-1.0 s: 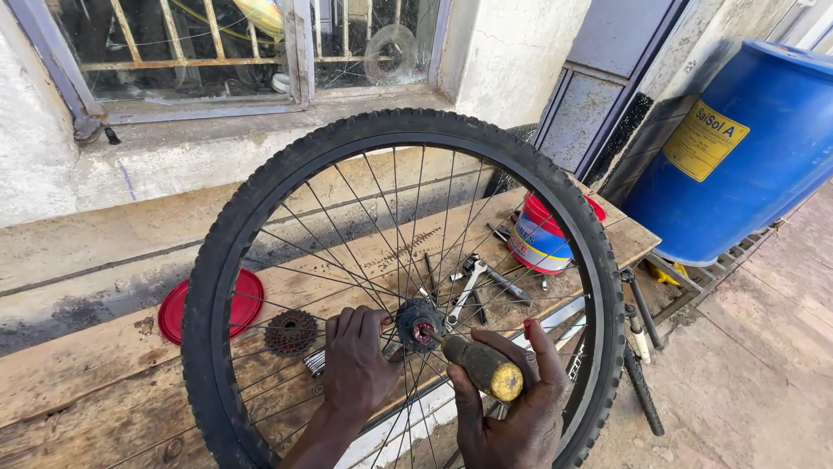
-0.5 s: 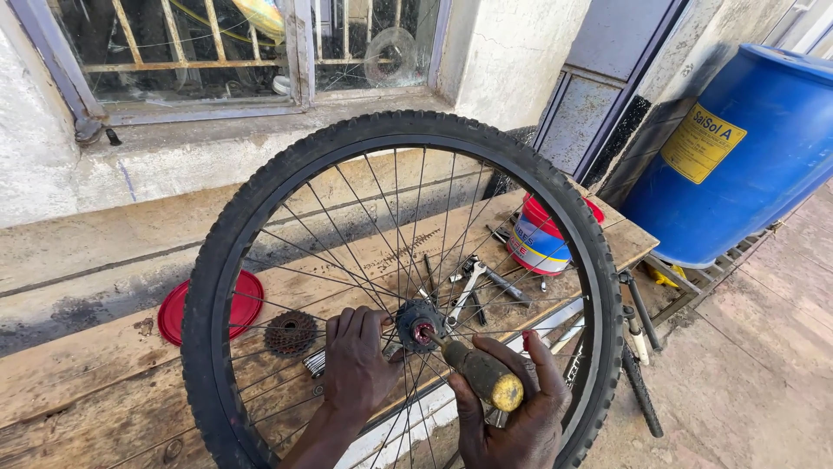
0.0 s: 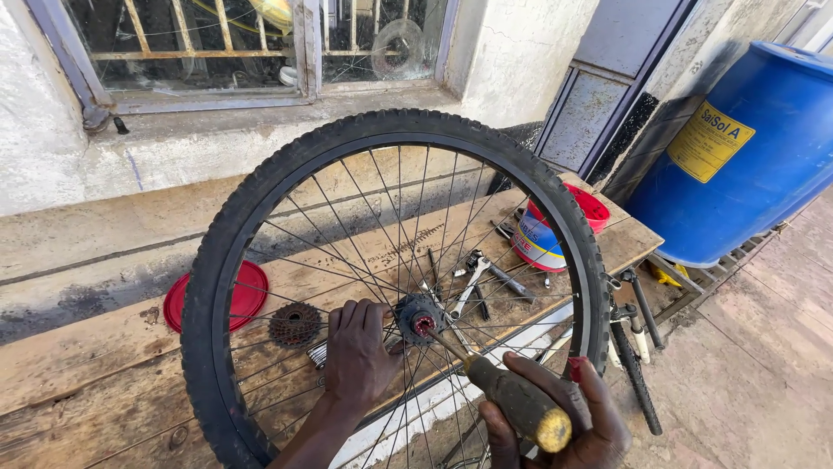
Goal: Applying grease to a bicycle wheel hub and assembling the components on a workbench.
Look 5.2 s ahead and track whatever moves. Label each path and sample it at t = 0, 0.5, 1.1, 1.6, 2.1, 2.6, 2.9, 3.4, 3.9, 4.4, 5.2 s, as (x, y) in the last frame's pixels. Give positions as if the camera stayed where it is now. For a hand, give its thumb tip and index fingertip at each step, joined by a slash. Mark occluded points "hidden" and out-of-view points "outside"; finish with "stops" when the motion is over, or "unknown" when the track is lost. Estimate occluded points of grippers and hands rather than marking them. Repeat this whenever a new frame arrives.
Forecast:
bicycle wheel with black tire: (415, 317) (412, 318) (412, 319) (357, 325) (264, 342) (231, 356) (247, 352) (250, 354) (250, 354) (253, 354) (348, 312)
screwdriver with black and yellow handle: (489, 378) (512, 381) (536, 373) (579, 354) (596, 323) (491, 322) (492, 323) (497, 327) (505, 324) (497, 333) (519, 328)
left hand: (413, 349)/(385, 316) (411, 349)/(384, 315) (413, 350)/(383, 315) (368, 360)/(330, 327) (264, 374)/(221, 353) (228, 391)/(185, 371) (245, 388)/(205, 366) (248, 397)/(209, 368) (250, 391)/(211, 369) (249, 390)/(212, 367) (353, 340)/(320, 318)
right hand: (487, 401)/(580, 364) (528, 411)/(633, 372) (563, 385)/(656, 371) (628, 368)/(705, 362) (617, 333)/(687, 324) (486, 324)/(522, 306) (490, 325)/(519, 307) (503, 329)/(526, 317) (509, 327)/(541, 314) (501, 336)/(529, 326) (571, 346)/(626, 331)

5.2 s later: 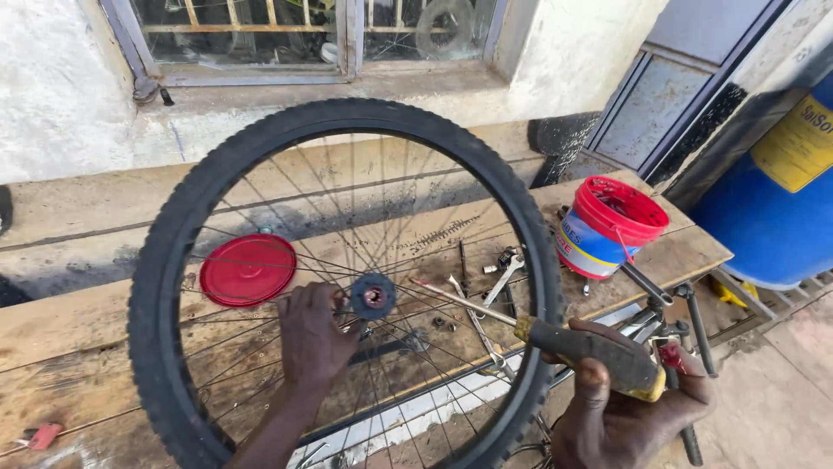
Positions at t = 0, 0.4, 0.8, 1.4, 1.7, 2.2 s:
bicycle wheel with black tire: (367, 294) (412, 294) (419, 296) (419, 296) (423, 297) (431, 311)
screwdriver with black and yellow handle: (539, 335) (569, 343) (579, 354) (598, 386) (605, 393) (607, 392)
left hand: (370, 323)/(339, 297) (411, 324)/(380, 290) (421, 327)/(386, 292) (412, 330)/(381, 298) (422, 325)/(384, 299) (435, 335)/(394, 309)
right hand: (597, 364)/(669, 355) (644, 356)/(625, 352) (657, 381)/(670, 382) (701, 428)/(669, 382) (711, 425)/(680, 381) (684, 425)/(656, 389)

